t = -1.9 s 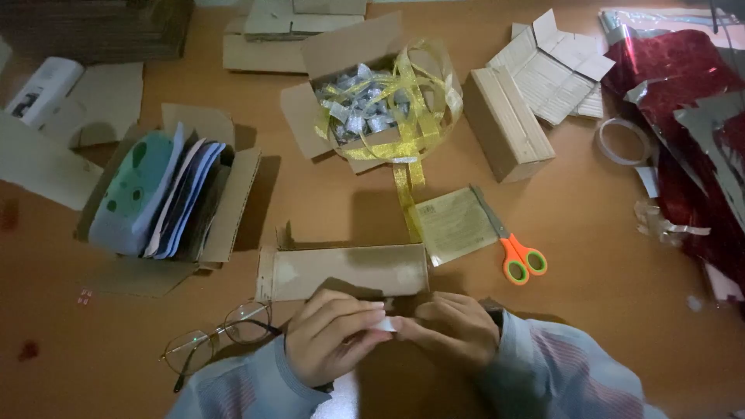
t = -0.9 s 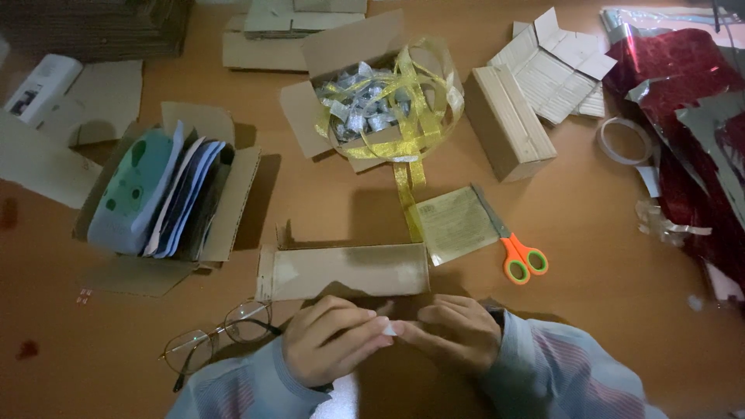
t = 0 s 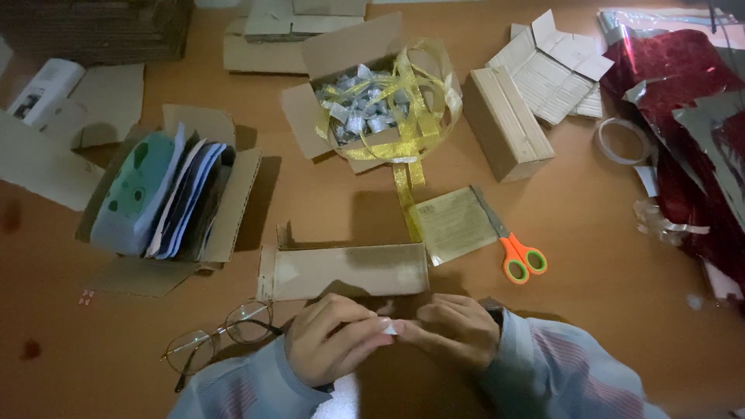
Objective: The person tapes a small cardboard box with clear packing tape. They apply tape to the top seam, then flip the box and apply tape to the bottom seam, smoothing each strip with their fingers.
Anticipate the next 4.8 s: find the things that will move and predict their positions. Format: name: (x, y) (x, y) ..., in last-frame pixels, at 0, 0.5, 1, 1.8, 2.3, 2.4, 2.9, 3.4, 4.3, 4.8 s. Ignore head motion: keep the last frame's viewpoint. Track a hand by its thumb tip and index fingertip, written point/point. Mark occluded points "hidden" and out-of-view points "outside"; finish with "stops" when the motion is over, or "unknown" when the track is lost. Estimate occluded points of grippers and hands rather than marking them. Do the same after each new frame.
right hand: (409, 328)/(395, 322) (409, 329)/(395, 321) (409, 328)/(395, 320) (404, 336)/(402, 324) (412, 330)/(398, 326) (413, 333)/(394, 325) (408, 330)/(390, 322) (406, 332)/(408, 329) (414, 334)/(398, 324) (414, 328)/(409, 305)

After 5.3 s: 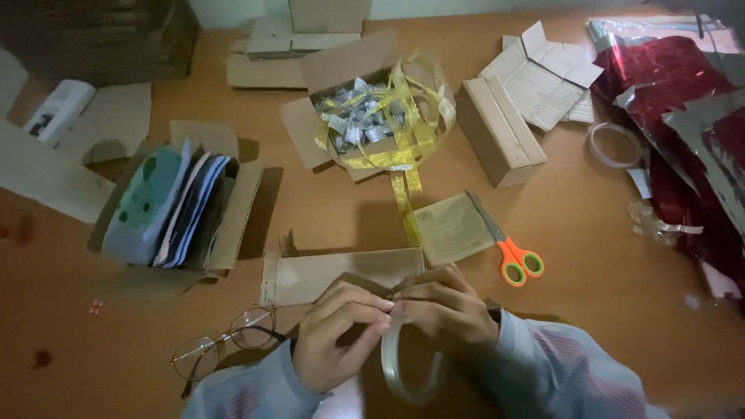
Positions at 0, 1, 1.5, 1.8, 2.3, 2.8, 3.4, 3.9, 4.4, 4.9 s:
long small cardboard box with one open end: (347, 274) (347, 274) (347, 274) (347, 274) (349, 275) (349, 272) (387, 253) (385, 265) (371, 265) (359, 275)
roll of clear packing tape: (413, 358) (434, 310) (471, 322) (485, 320) (471, 297) (466, 309) (473, 285) (447, 313) (397, 298) (383, 318)
left hand: (388, 320)/(388, 322) (396, 297)/(389, 307) (404, 290)/(395, 303) (403, 290)/(393, 294) (413, 302)/(410, 275) (410, 295)/(404, 269) (408, 276)/(372, 275) (369, 301)/(339, 287) (343, 272)/(310, 274) (329, 290)/(301, 293)
right hand: (411, 314)/(398, 312) (436, 317)/(428, 295) (469, 312)/(450, 312) (463, 304)/(454, 304) (452, 286)/(443, 264) (459, 293)/(435, 242) (471, 273)/(439, 207) (451, 281)/(411, 224) (400, 278)/(364, 236) (364, 324)/(351, 252)

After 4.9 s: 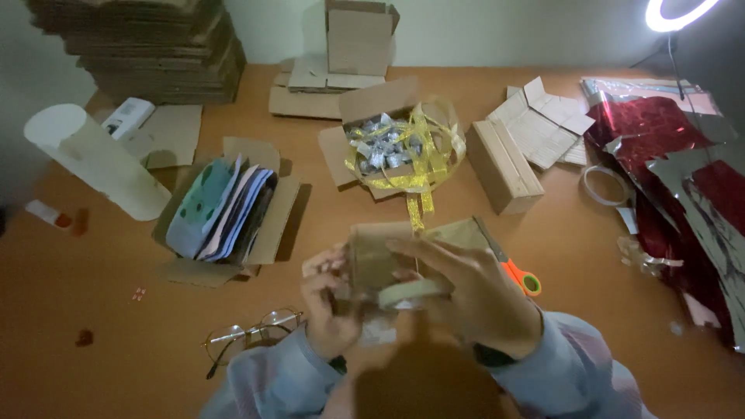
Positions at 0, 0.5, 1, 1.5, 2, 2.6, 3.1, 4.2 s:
long small cardboard box with one open end: (382, 277) (388, 286) (383, 273) (383, 273) (383, 273) (383, 273) (383, 273) (389, 291)
roll of clear packing tape: (416, 294) (422, 324) (454, 292) (467, 243) (452, 225) (445, 225) (448, 226) (456, 263)
left hand: (358, 286)/(339, 283) (352, 320)/(347, 305) (372, 273)/(352, 289) (365, 232)/(346, 257) (334, 227)/(327, 249) (335, 241)/(320, 252) (341, 239)/(323, 258) (347, 272)/(327, 288)
right hand: (399, 300)/(393, 242) (434, 323)/(395, 274) (447, 316)/(425, 273) (451, 242)/(438, 243) (438, 226)/(430, 231) (439, 230)/(423, 234) (433, 236)/(423, 236) (460, 254)/(433, 266)

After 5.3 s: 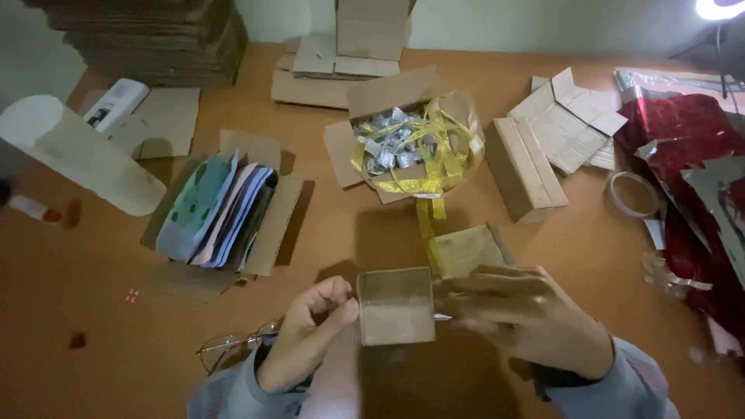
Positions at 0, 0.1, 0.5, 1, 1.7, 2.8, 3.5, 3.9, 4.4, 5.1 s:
long small cardboard box with one open end: (395, 311) (395, 310) (395, 315) (394, 316) (395, 317) (398, 315) (397, 313) (398, 315) (399, 316) (385, 327)
roll of clear packing tape: (475, 305) (474, 305) (463, 303) (458, 302) (460, 305) (467, 303) (469, 302) (470, 303) (483, 295) hidden
left hand: (356, 301)/(335, 322) (356, 301)/(335, 320) (357, 302)/(338, 324) (357, 304)/(340, 323) (356, 308)/(340, 323) (359, 307)/(343, 323) (358, 306)/(344, 323) (359, 308)/(343, 324) (367, 313)/(356, 329) (415, 325)/(395, 339)
right hand: (453, 322)/(446, 310) (453, 320)/(443, 309) (428, 356)/(412, 310) (420, 345)/(403, 306) (389, 374)/(393, 281) (424, 369)/(412, 313) (425, 365)/(422, 302) (426, 361)/(431, 307) (382, 360)/(375, 292) (429, 375)/(440, 303)

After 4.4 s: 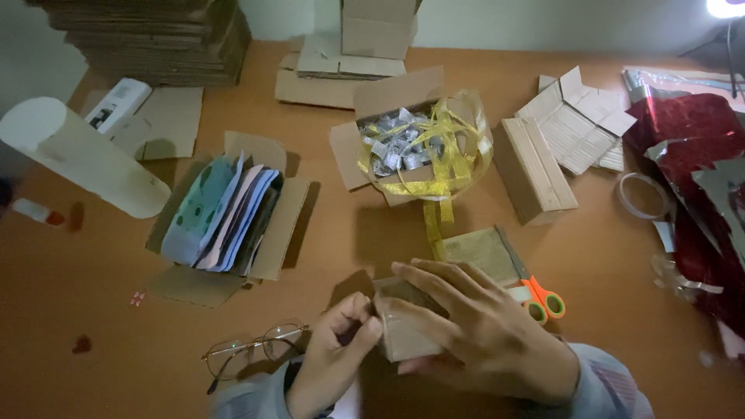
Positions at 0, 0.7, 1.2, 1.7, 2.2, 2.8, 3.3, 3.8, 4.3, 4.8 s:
long small cardboard box with one open end: (407, 321) (394, 340) (397, 335) (377, 335) (365, 333) (375, 333) (367, 330) (350, 335) (358, 334) (370, 337)
roll of clear packing tape: (498, 304) hidden hidden hidden hidden (479, 330) (476, 332) (468, 334) (473, 335) (479, 344)
left hand: (377, 320)/(366, 336) (427, 334)/(407, 347) (444, 336)/(429, 352) (425, 335)/(409, 344) (408, 335)/(387, 325) (385, 325)/(411, 300) (411, 364)/(409, 301) (410, 388)/(404, 311) (412, 386)/(410, 311) (410, 385)/(412, 310)
right hand: (395, 370)/(387, 301) (440, 383)/(452, 311) (448, 365)/(469, 318) (445, 354)/(455, 298) (431, 358)/(440, 304) (430, 380)/(451, 341) (427, 369)/(425, 339) (435, 349)/(431, 299) (426, 367)/(419, 344) (423, 386)/(453, 355)

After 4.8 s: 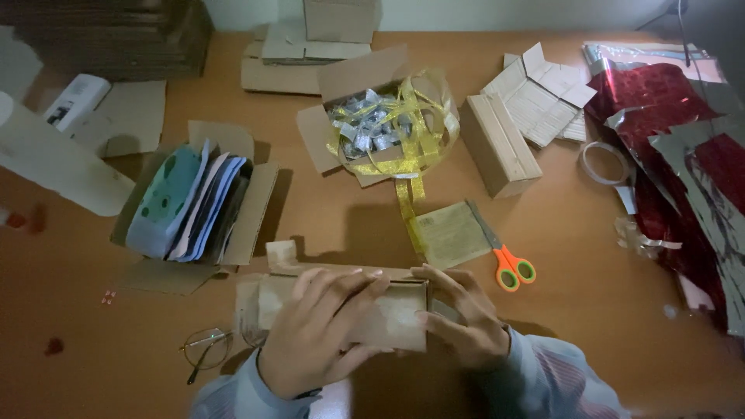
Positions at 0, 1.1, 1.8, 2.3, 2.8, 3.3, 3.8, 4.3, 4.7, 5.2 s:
long small cardboard box with one open end: (343, 308) (397, 270) (390, 270) (393, 275) (395, 279) (392, 279) (398, 282) (396, 271) (396, 264) (396, 263)
roll of clear packing tape: (449, 307) (452, 238) (418, 236) (419, 248) (420, 259) (420, 273) (428, 282) (413, 295) (416, 286) (410, 276)
left hand: (386, 353)/(383, 279) (413, 303)/(358, 281) (398, 316)/(375, 250) (395, 317)/(378, 265) (397, 332)/(383, 281) (399, 342)/(387, 307) (399, 346)/(392, 321) (395, 356)/(389, 319) (393, 326)/(391, 316) (395, 334)/(387, 315)
right hand: (399, 352)/(423, 318) (389, 314)/(405, 288) (399, 303)/(393, 314) (404, 334)/(433, 275) (407, 339)/(413, 309) (452, 309)/(455, 313) (443, 321)/(431, 300) (427, 335)/(409, 321) (424, 323)/(406, 315) (410, 320)/(405, 303)

